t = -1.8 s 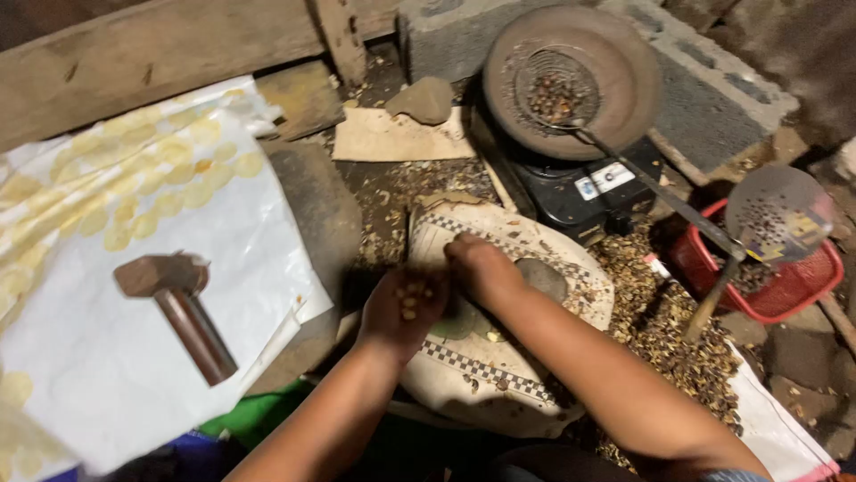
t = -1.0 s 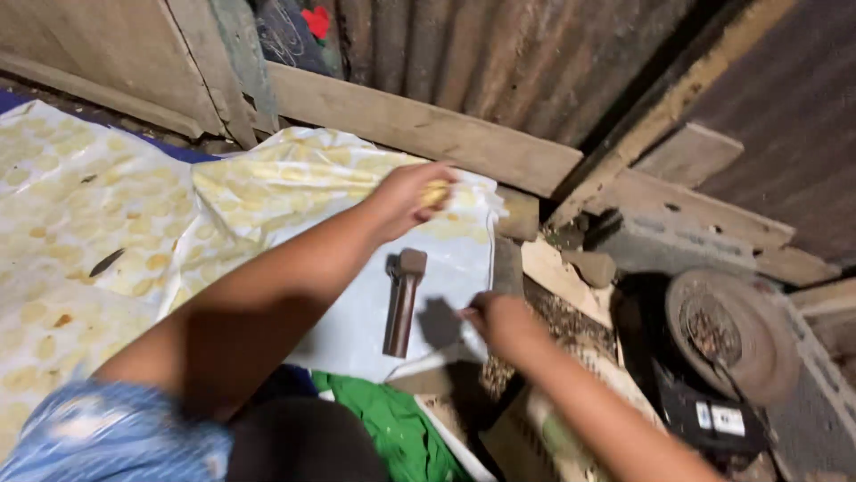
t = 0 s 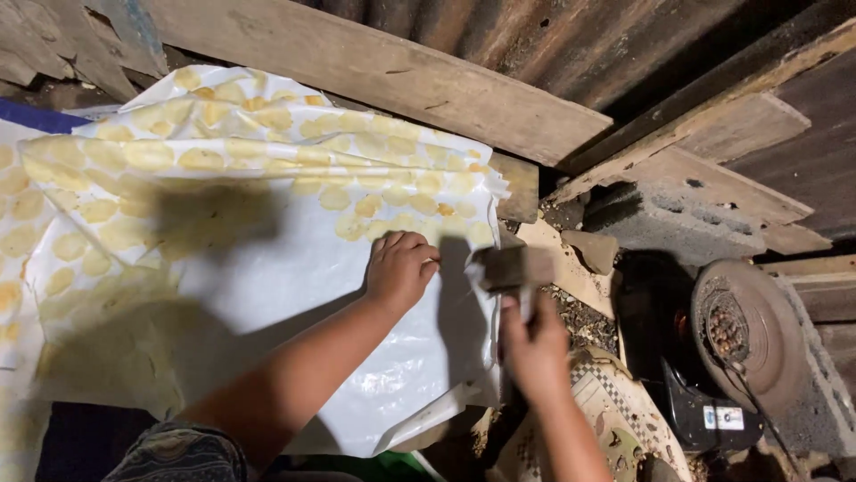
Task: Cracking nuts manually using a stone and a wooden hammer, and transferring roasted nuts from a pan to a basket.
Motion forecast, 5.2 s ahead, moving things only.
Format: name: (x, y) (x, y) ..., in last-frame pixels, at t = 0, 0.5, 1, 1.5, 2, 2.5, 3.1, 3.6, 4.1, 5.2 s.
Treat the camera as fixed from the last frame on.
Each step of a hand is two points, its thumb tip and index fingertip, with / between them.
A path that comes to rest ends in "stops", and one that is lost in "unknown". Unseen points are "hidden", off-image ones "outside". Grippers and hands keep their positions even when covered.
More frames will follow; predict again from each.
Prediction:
hammer with brown handle: (518, 289) (467, 269) (524, 256) (459, 283) (457, 272) (434, 262) (477, 250) (436, 257) (419, 258) (394, 279)
handful of peeled yellow nuts: (432, 260) (401, 260) hidden hidden hidden hidden hidden hidden hidden hidden
left hand: (434, 266)/(435, 262) (399, 269)/(401, 256) (430, 264)/(434, 260) (399, 285)/(401, 264) (387, 266)/(385, 263) (380, 257)/(386, 249) (384, 258)/(383, 255) (355, 262)/(355, 251) (363, 261)/(358, 256) (342, 264)/(340, 260)
right hand: (507, 306)/(531, 293) (456, 273)/(481, 278) (500, 265)/(525, 265) (440, 283)/(461, 279) (447, 274)/(462, 283) (418, 269)/(440, 272) (456, 268)/(455, 296) (421, 254)/(444, 262) (397, 262)/(418, 266) (372, 289)/(398, 289)

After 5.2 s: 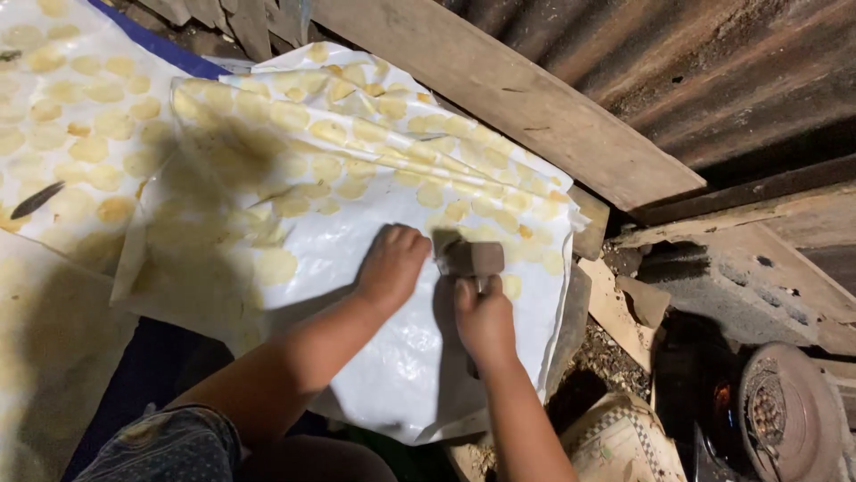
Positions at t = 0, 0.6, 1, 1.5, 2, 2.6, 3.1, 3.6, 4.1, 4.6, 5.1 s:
hammer with brown handle: (477, 280) (478, 267) (478, 251) (578, 232) (459, 243) (434, 254) (415, 227) (515, 175) (428, 218) (420, 228) (437, 304)
left hand: (425, 253)/(424, 250) (412, 252)/(406, 250) (400, 249)/(403, 238) (421, 250)/(430, 231) (385, 248)/(382, 236) (381, 238)/(376, 237) (374, 236)/(364, 215) (385, 234)/(386, 210) (343, 241)/(353, 220) (342, 245)/(363, 225) (345, 247)/(352, 228)
right hand: (459, 284)/(477, 290) (459, 267)/(474, 275) (463, 255)/(463, 269) (559, 242)/(565, 276) (440, 250)/(462, 265) (414, 258)/(437, 259) (402, 230)/(414, 249) (493, 183)/(502, 186) (410, 222)/(433, 230) (407, 236)/(426, 242) (514, 380)/(517, 350)

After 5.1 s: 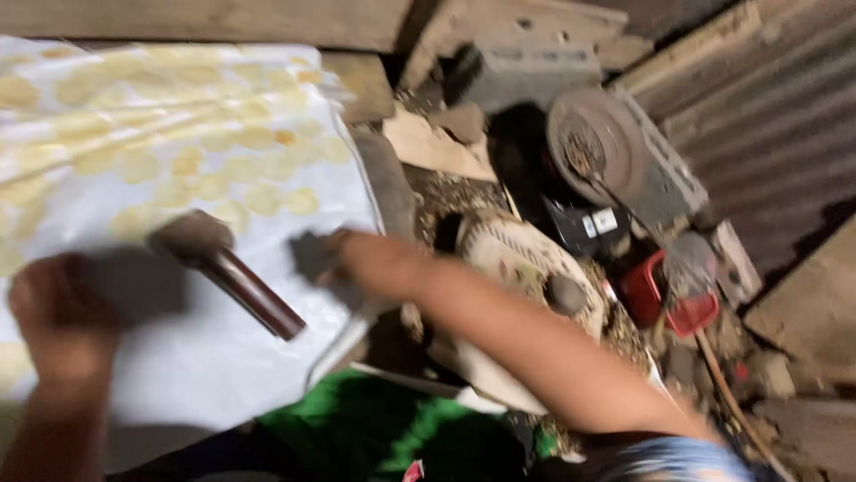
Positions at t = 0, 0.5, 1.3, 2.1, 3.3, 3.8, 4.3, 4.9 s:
hammer with brown handle: (222, 265) (222, 265) (222, 280) (296, 175) (318, 230) stops
wire strainer with long handle: (583, 147) (583, 147) (583, 147) (583, 147) (583, 147) (583, 147) (594, 157) (603, 124)
perforated metal ladle: (690, 262) (690, 262) (690, 262) (690, 262) (690, 262) (704, 254) (702, 140) (601, 156)
left hand: (92, 286)/(75, 263) (240, 286)/(255, 262) (203, 316)/(208, 296) (223, 202)/(228, 194) (372, 333)/(372, 313) (632, 268)/(602, 273) (652, 245)/(642, 260) (632, 227)/(619, 240)
right hand: (338, 283)/(332, 254) (544, 344)/(540, 331) (262, 298)/(283, 268) (269, 194)/(299, 194) (657, 266)/(650, 276) (661, 314)/(655, 315) (692, 259)/(699, 242) (617, 225)/(610, 220)

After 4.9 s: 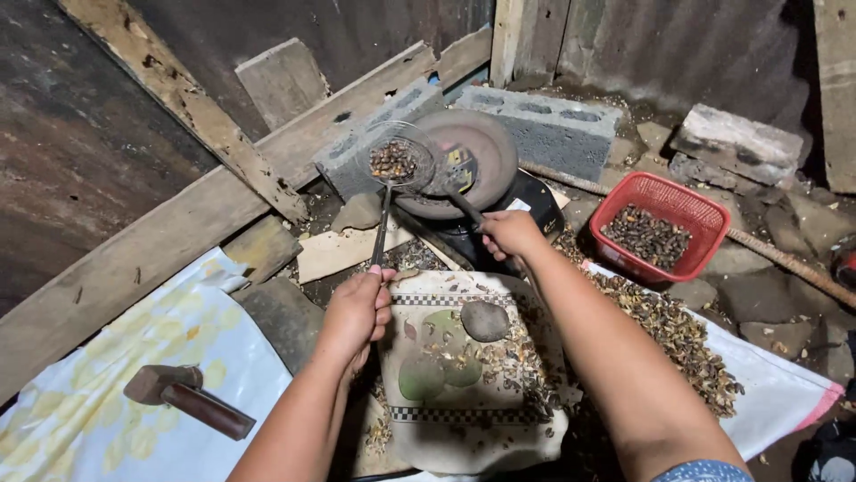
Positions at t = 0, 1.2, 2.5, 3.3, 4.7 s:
wire strainer with long handle: (397, 158) (441, 171) stops
perforated metal ladle: (453, 166) (616, 147) (623, 226) (615, 230) (702, 246)
red plastic basket: (657, 228) (657, 228) (657, 228) (657, 228) (706, 233)
left hand: (372, 264)/(394, 273) (420, 345)/(417, 335) (456, 385)/(432, 347) stops
right hand: (485, 223)/(489, 217) (664, 269)/(659, 231) (655, 290)/(667, 302) (651, 285)/(643, 307) (721, 296)/(709, 298)

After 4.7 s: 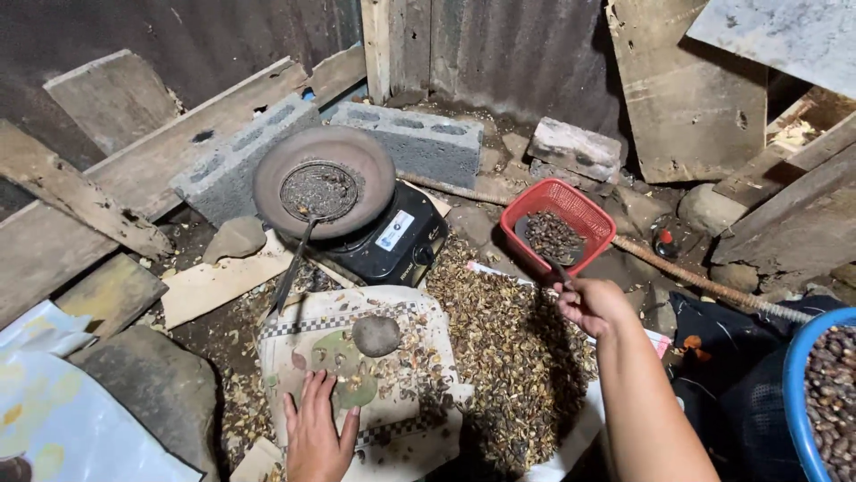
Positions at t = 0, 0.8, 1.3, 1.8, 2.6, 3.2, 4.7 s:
round gray stone: (376, 335) (376, 335) (376, 335) (376, 335) (376, 335) (376, 335) (319, 413)
wire strainer with long handle: (318, 191) (318, 191) (312, 193) (285, 158) (269, 135) (270, 147) (312, 183)
perforated metal ladle: (551, 241) (559, 224) (452, 174) (365, 155) (329, 145) (342, 149) (556, 225)
scoop of brown unshelled nuts: (548, 237) (556, 217) (450, 169) (363, 156) (284, 146) (273, 152) (314, 182)
left hand: (354, 411)/(329, 380) (238, 314)/(300, 308) (278, 282)/(301, 289) (217, 270)/(244, 280) (164, 258)/(197, 268) (174, 260)/(204, 270) (284, 407)/(258, 391)
right hand: (572, 282)/(564, 284) (588, 321)/(585, 302) (514, 278)/(506, 255) (410, 230)/(409, 211) (386, 238)/(381, 210) (386, 244)/(384, 213) (352, 419)/(336, 402)

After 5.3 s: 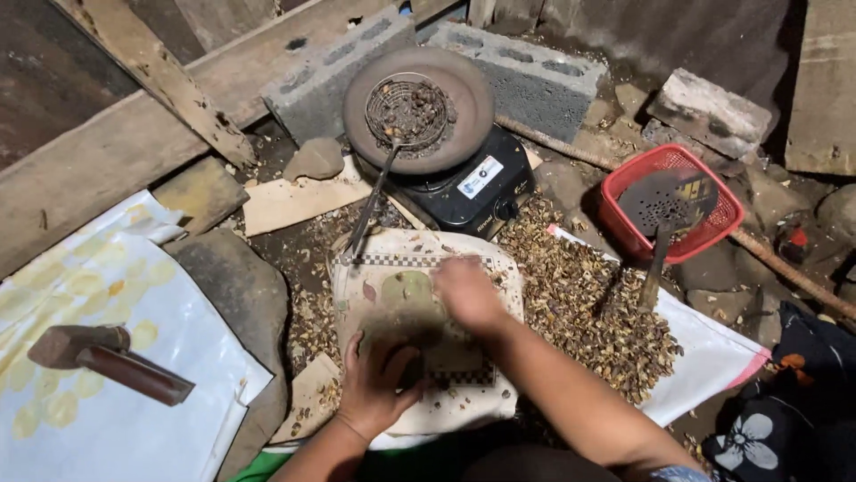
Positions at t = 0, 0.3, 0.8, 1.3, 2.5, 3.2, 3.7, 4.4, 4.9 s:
round gray stone: (399, 367) (397, 369) (393, 367) (395, 366) hidden hidden (408, 352) (483, 320) (450, 307)
handful of roasted nuts: hidden hidden hidden hidden hidden hidden (368, 239) (408, 284) (435, 315)
left hand: (427, 383)/(414, 350) (425, 375)/(414, 350) (422, 387)/(413, 358) (423, 385)/(411, 355) (438, 352)/(441, 341) (380, 284)/(381, 270) (356, 236)/(379, 232) (414, 320)/(415, 309) (431, 320)/(425, 312)
right hand: (449, 284)/(435, 288) (481, 309)/(471, 324) (349, 205)/(381, 165) (486, 191)/(486, 184) (428, 119)/(441, 114) (424, 116)/(431, 117) (378, 222)/(372, 208) (468, 330)/(482, 299) (452, 323)/(453, 290)

